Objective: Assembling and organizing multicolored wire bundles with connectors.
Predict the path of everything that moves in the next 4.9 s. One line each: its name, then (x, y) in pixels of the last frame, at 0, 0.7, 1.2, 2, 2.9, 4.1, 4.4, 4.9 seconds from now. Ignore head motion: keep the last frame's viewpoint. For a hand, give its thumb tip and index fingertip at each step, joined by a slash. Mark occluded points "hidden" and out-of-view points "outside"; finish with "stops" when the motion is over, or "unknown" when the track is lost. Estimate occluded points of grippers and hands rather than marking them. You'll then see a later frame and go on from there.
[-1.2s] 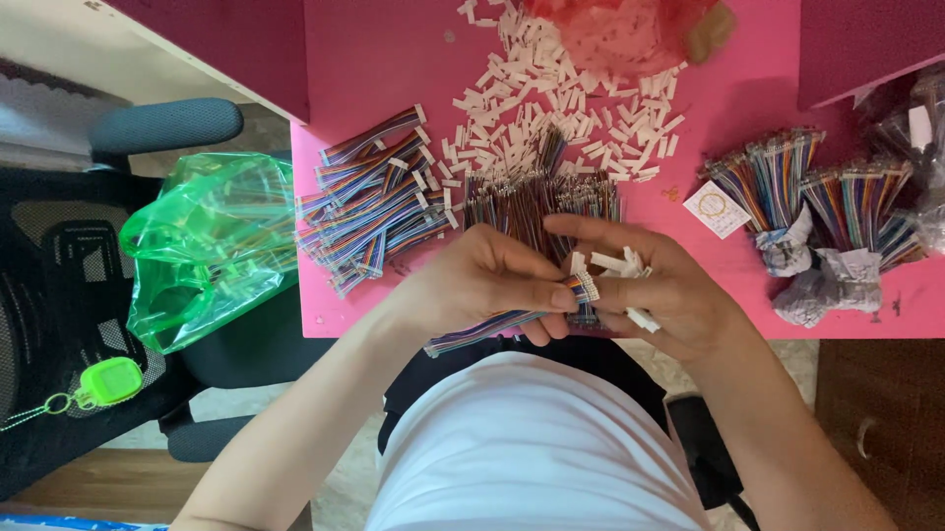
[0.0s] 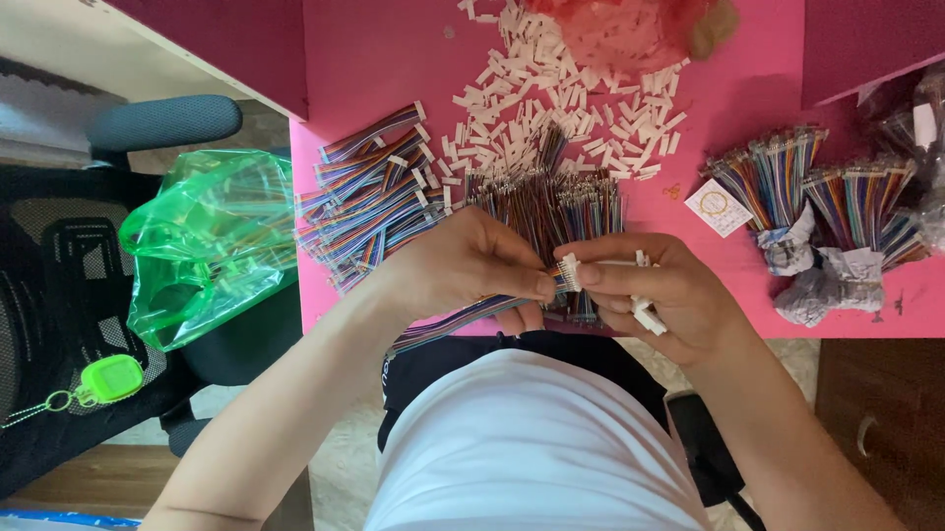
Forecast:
multicolored ribbon wire bundle: (475, 311) (481, 313) (490, 309) (489, 285) (485, 302) (557, 246) (562, 207) (576, 182)
handful of white plastic connectors: (638, 289) (638, 280) (622, 288) (626, 280) (615, 280) (625, 311) (611, 315) (612, 300)
left hand: (550, 288)/(546, 304) (552, 291)/(543, 304) (536, 285)/(532, 311) (537, 293)/(521, 295) (547, 285)/(533, 305) (544, 308)/(544, 282) (550, 291)/(577, 274) (549, 269)/(589, 264)
right hand: (592, 277)/(567, 259) (588, 277)/(577, 263) (576, 282)/(568, 266) (582, 266)/(575, 253) (569, 267)/(564, 257) (582, 279)/(591, 304) (563, 300)/(562, 320) (564, 284)/(569, 306)

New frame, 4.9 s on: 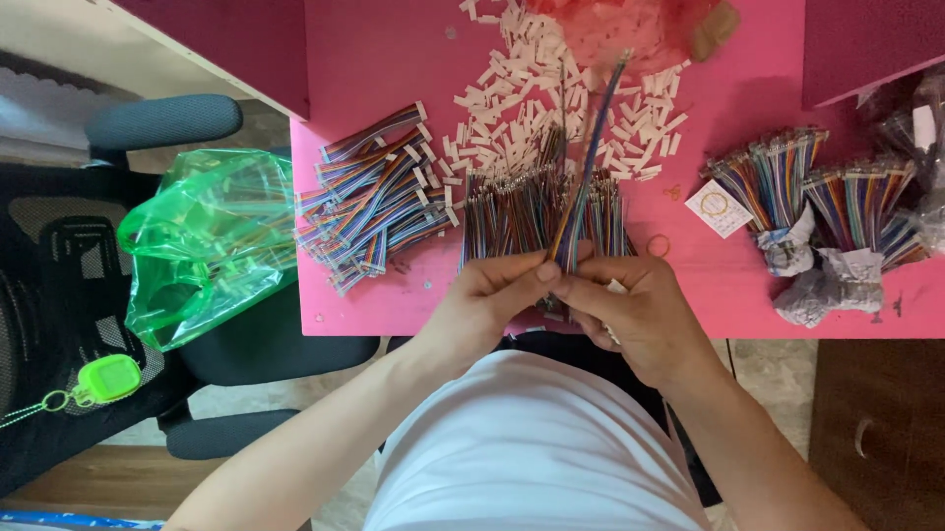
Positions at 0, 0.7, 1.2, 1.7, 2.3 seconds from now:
multicolored ribbon wire bundle: (579, 184) (525, 248) (526, 315) (524, 315) (499, 293)
handful of white plastic connectors: (614, 302) (628, 299) (639, 296) (638, 303) (617, 273)
left hand: (552, 271)/(591, 266) (518, 180)/(544, 185) (578, 269)/(588, 274) (576, 266)/(585, 272) (546, 242)/(559, 258)
right hand: (567, 286)/(572, 308) (557, 338)/(559, 342) (610, 217)/(620, 273) (605, 214)/(604, 272) (624, 231)/(579, 224)

